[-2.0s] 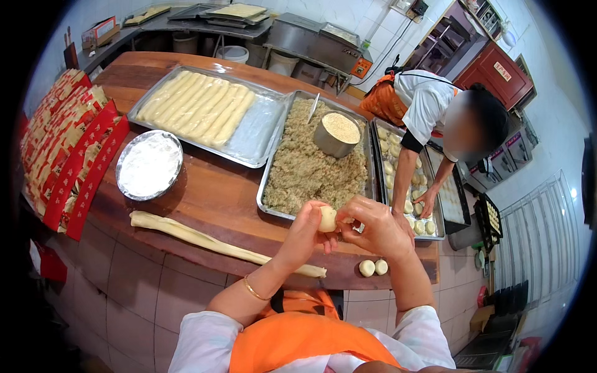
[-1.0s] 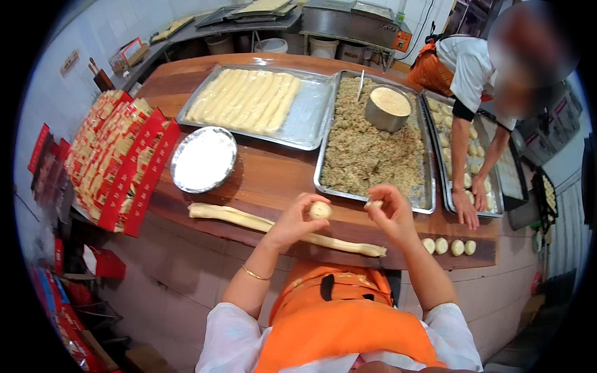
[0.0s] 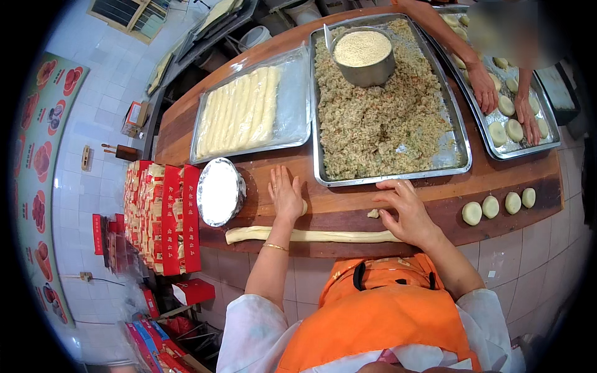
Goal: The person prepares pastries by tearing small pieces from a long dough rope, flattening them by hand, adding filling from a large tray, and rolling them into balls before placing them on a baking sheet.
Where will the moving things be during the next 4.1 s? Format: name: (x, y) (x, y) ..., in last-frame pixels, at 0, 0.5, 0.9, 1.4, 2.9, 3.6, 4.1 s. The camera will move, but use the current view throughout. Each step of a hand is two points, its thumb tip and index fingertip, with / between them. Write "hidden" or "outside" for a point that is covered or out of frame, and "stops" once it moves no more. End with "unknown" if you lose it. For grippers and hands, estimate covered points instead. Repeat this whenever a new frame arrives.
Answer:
round filled dough bun: (300, 207) (296, 210) (290, 204) (412, 209) (543, 199) stops
dough piece for a filled bun: hidden hidden hidden hidden hidden (409, 236) (423, 185)
left hand: (297, 179)/(283, 167) (296, 180)/(283, 168) (291, 200)/(290, 189) (390, 193)/(421, 197) (390, 240)/(391, 231) (396, 237)/(396, 230) (378, 210)/(378, 202)
right hand: (384, 212)/(380, 200) (392, 218)/(387, 208) (386, 232)/(381, 224) (416, 230)/(424, 200) (398, 246)/(402, 229) (408, 237)/(405, 242) (417, 192)/(416, 190)

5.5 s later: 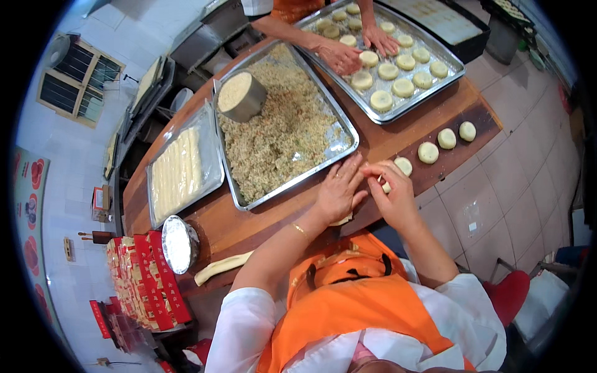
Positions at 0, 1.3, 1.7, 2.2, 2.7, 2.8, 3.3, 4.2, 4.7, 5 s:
dough piece for a filled bun: (343, 218) (328, 217) (317, 215) (297, 197) (293, 192) (293, 192) (283, 192) (294, 154) (286, 145) (270, 141)
handful of crumbly filling: hidden hidden (313, 141) (309, 125) (305, 121) (307, 121) (304, 119) hidden hidden hidden
left hand: (362, 192)/(364, 163) (322, 217)/(323, 215) (309, 214)/(313, 210) (290, 198)/(298, 180) (289, 187)/(297, 177) (289, 185)/(296, 177) (276, 184)/(283, 175) (285, 145)/(293, 136) (284, 146)/(291, 139) (256, 136)/(273, 123)
right hand: (374, 181)/(369, 172) (317, 146)/(305, 131) (310, 141)/(314, 135) (300, 121)/(310, 124) (296, 107)/(305, 122) (298, 108)/(307, 123) (307, 96)/(298, 110) (291, 155)/(277, 142) (291, 154)/(286, 146) (275, 145)/(273, 136)

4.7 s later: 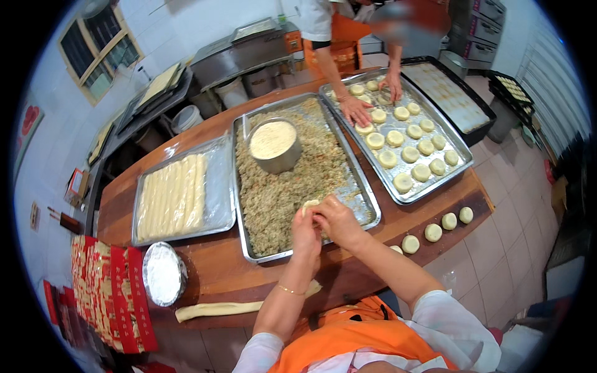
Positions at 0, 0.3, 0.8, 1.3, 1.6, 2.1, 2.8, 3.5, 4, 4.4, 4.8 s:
dough piece for a filled bun: (312, 207) (300, 201) (313, 212) (315, 218) (318, 217) (306, 213) (310, 220) (322, 227) stops
left hand: (307, 207)/(314, 201) (282, 191)/(304, 183) (294, 195)/(307, 201) (303, 203)/(314, 202) (302, 199)/(309, 205) (292, 198)/(304, 198) (300, 208)/(306, 204) (303, 211)/(323, 200) (305, 219)/(326, 206) (303, 220)/(330, 204) (300, 225)/(327, 204)
right hand: (316, 217)/(314, 209) (307, 207)/(307, 198) (312, 215)/(306, 186) (315, 219)/(302, 194) (318, 207)/(312, 186) (307, 211)/(305, 184) (307, 230)/(294, 200) (309, 232)/(301, 207) (304, 232)/(300, 224) (306, 236)/(292, 214) (317, 219)/(297, 212)

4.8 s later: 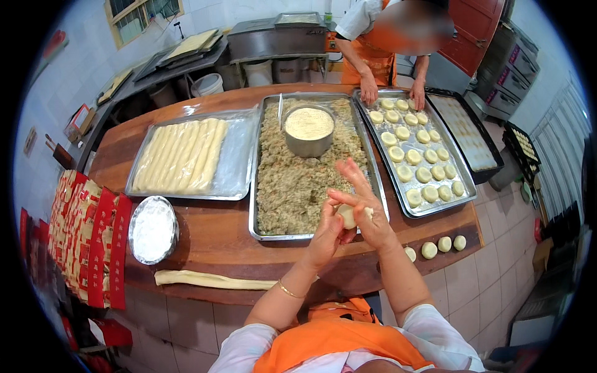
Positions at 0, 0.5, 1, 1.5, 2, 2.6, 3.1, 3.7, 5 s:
dough piece for a filled bun: (351, 216) (353, 222) (352, 226) (350, 226) (354, 224) (352, 225) (342, 214) (333, 216) (335, 236)
left hand: (327, 209)/(349, 197) (334, 220)/(351, 203) (339, 223)/(353, 207) (345, 224)/(352, 205) (349, 226)/(353, 200) (344, 226)/(349, 205) (331, 204)/(342, 200) (317, 209)/(342, 201) (319, 216)/(340, 213)
right hand: (351, 204)/(331, 194) (360, 206)/(326, 197) (358, 213)/(322, 206) (354, 215)/(321, 212) (365, 210)/(328, 213) (360, 210)/(324, 213) (344, 210)/(354, 200) (351, 219)/(351, 214) (350, 244)/(351, 241)

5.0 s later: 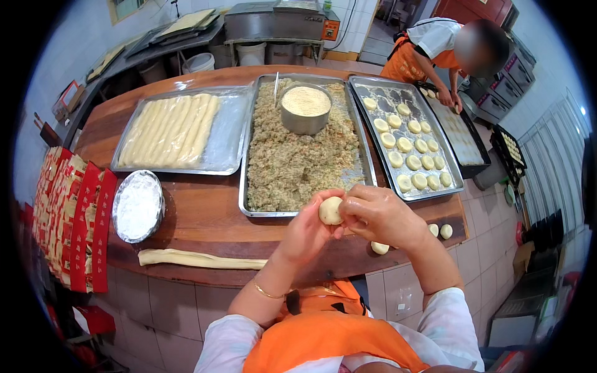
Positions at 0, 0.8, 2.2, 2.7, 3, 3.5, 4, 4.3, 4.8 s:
dough piece for a filled bun: (331, 211) (339, 223) (217, 233) (216, 233) (219, 231) (222, 229) (220, 231) (213, 228) (355, 242)
left hand: (315, 190)/(336, 189) (324, 208)/(345, 207) (217, 201)/(204, 188) (216, 201)/(204, 189) (218, 219)/(209, 200) (216, 204)/(201, 192) (223, 209)/(209, 195) (208, 221)/(215, 215) (339, 227)/(356, 226)
right hand: (347, 219)/(349, 215) (352, 230)/(354, 229) (338, 249)/(339, 228) (343, 247)/(343, 226) (344, 250)/(343, 232) (327, 260)/(322, 245) (334, 261)/(331, 247) (326, 261)/(322, 248) (350, 253)/(363, 228)

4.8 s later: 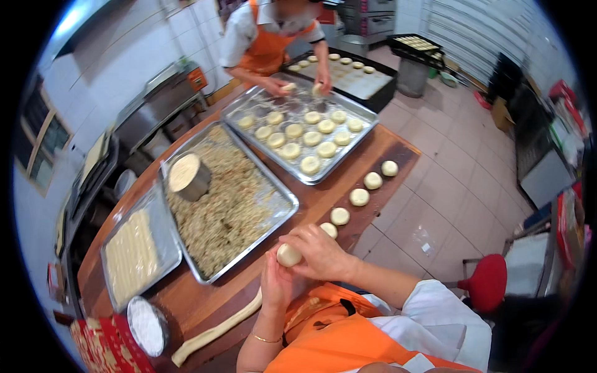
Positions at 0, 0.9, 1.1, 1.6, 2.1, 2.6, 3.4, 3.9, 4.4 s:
long dough rope: (227, 325) (227, 325) (227, 325) (225, 327) (222, 329) (216, 330) stops
dough piece for a filled bun: (289, 254) (400, 157) stops
short piece of dough: hidden hidden hidden hidden hidden (267, 275) (288, 272) stops
left hand: (265, 252)/(286, 238) (271, 274)/(277, 268) (256, 290)/(258, 287) (263, 308)/(255, 301) (262, 305)/(257, 299) (265, 296)/(258, 286) (285, 279)/(287, 273) (309, 259)/(306, 233) (305, 243)/(301, 220)
right hand: (296, 264)/(286, 238) (404, 157)/(407, 145) (376, 185)/(374, 180) (273, 294)/(265, 286) (265, 302)/(267, 294) (268, 280)/(268, 283) (302, 249)/(297, 244) (319, 236)/(314, 232) (323, 237)/(318, 233)

